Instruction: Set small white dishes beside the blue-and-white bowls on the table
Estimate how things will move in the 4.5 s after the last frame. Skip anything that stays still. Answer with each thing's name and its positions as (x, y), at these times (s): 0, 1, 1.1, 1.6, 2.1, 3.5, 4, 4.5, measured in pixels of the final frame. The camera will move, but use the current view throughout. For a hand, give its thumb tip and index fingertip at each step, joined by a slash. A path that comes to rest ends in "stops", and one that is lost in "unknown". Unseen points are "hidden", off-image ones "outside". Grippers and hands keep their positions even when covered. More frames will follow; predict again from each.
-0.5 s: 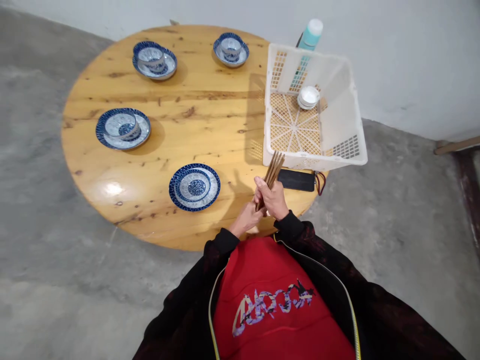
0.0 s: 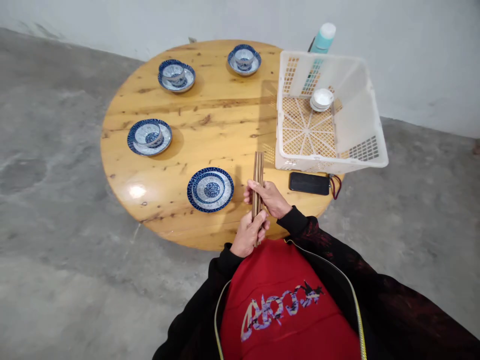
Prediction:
bundle of wooden chopsticks: (258, 192) (259, 196) (258, 196) (258, 193) (237, 189) (245, 192) (255, 193) (269, 193)
left hand: (267, 211)/(266, 217) (264, 210)/(266, 216) (263, 210)/(265, 216) (262, 209)/(264, 212) (247, 206)/(248, 210) (246, 209)/(249, 214) (257, 214)/(259, 216) (265, 224)/(260, 229)
right hand: (249, 181)/(251, 192) (263, 196)/(270, 204) (263, 196)/(270, 205) (261, 195)/(269, 202) (270, 191)/(271, 196) (261, 196)/(263, 201) (255, 197)/(261, 204) (257, 195)/(258, 195)

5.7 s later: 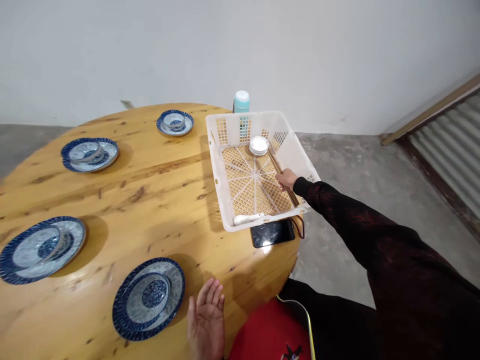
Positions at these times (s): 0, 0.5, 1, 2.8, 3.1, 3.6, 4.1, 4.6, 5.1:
bundle of wooden chopsticks: (283, 177) (279, 182) (281, 182) (280, 187) stops
small white dish: (259, 144) (259, 144) (259, 144) (259, 144) (259, 145) (253, 138) (216, 183) (139, 226) (138, 206)
left hand: (194, 294)/(210, 281) (198, 291)/(211, 280) (198, 290)/(210, 279) (209, 269)/(215, 268) (215, 266)/(218, 265) (203, 259)/(203, 252) (203, 196)/(201, 185) (131, 236)/(140, 231) (134, 213)/(141, 207)
right hand: (273, 178)/(276, 180) (274, 185)/(277, 185) (276, 186)/(280, 183) (258, 151)/(259, 148) (260, 152)/(259, 147) (257, 148)/(257, 139) (230, 187)/(216, 172) (159, 228)/(152, 221) (154, 211)/(151, 204)

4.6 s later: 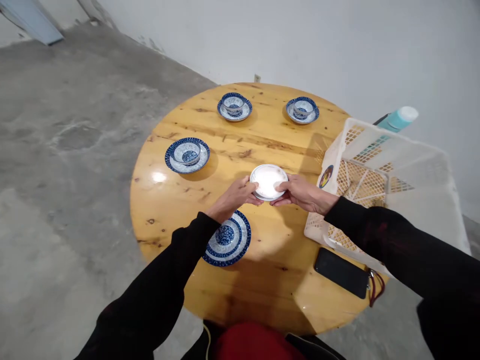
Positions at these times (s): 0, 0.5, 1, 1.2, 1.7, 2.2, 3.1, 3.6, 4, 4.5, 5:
small white dish: (269, 181) (253, 162) (253, 158) (253, 155) (254, 155) (252, 155) (254, 157) (254, 157) (253, 157) (260, 158) (277, 269)
left hand: (263, 185)/(264, 185) (247, 165)/(252, 164) (246, 160)/(250, 159) (246, 155)/(249, 157) (221, 168)/(224, 171) (194, 193)/(200, 192) (212, 317)/(214, 303) (181, 264)/(190, 257) (155, 206)/(164, 206) (157, 199)/(166, 199) (167, 218)/(176, 218)
right hand: (275, 192)/(268, 182) (257, 172)/(258, 166) (257, 167)/(257, 162) (257, 164)/(258, 161) (263, 160)/(266, 163) (262, 160)/(265, 166) (270, 298)/(269, 295) (267, 176)/(265, 182) (261, 161)/(261, 169) (268, 168)/(266, 173) (279, 283)/(272, 293)

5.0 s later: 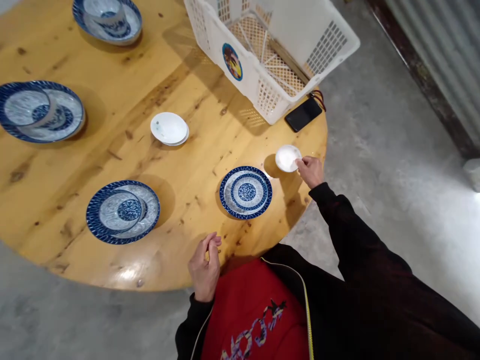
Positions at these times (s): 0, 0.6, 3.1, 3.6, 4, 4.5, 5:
small white dish: (288, 158) (278, 163) stops
small white dish: (169, 127) (169, 127) hidden (187, 216) (191, 215) (188, 213) (186, 213)
left hand: (213, 243)/(215, 234) (220, 254)/(219, 246) (68, 274)/(84, 263) (86, 283)/(101, 270) (101, 286)/(116, 274) (107, 287)/(122, 274) (111, 288)/(125, 275)
right hand: (298, 161)/(301, 168) (287, 165)/(289, 172) unknown

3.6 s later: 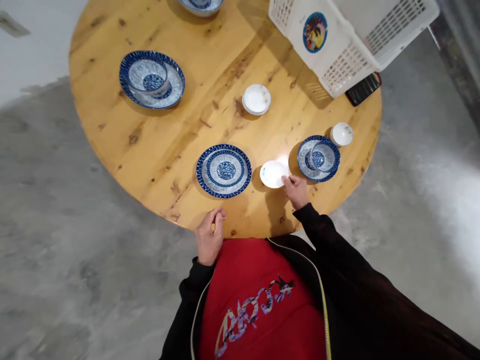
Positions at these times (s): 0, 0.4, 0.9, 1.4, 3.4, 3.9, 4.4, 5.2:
small white dish: (257, 98) (257, 98) (257, 98) (257, 98) (257, 98) (250, 103) (244, 108) (189, 135)
left hand: (220, 216)/(224, 210) (233, 219)/(236, 213) (238, 220)/(239, 213) (239, 221)/(240, 215) (224, 222)/(226, 217) (147, 191)/(156, 188) (137, 178)/(147, 175) (135, 178)/(145, 176)
right hand: (283, 176)/(291, 187) (281, 179)/(285, 188) (278, 177)/(284, 186) (278, 178)/(283, 187) (282, 133)/(280, 142) unknown

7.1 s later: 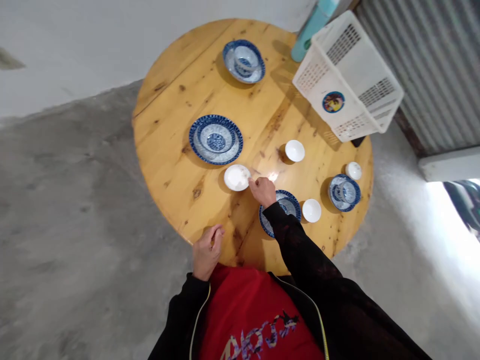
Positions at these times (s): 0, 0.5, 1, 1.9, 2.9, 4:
small white dish: (295, 151) (295, 151) (294, 155) (263, 249) (76, 203) (199, 75)
left hand: (220, 232)/(223, 227) (220, 236)/(221, 231) (223, 250)/(225, 243) (242, 272)/(245, 260) (41, 205)/(61, 211) (187, 59)/(195, 70)

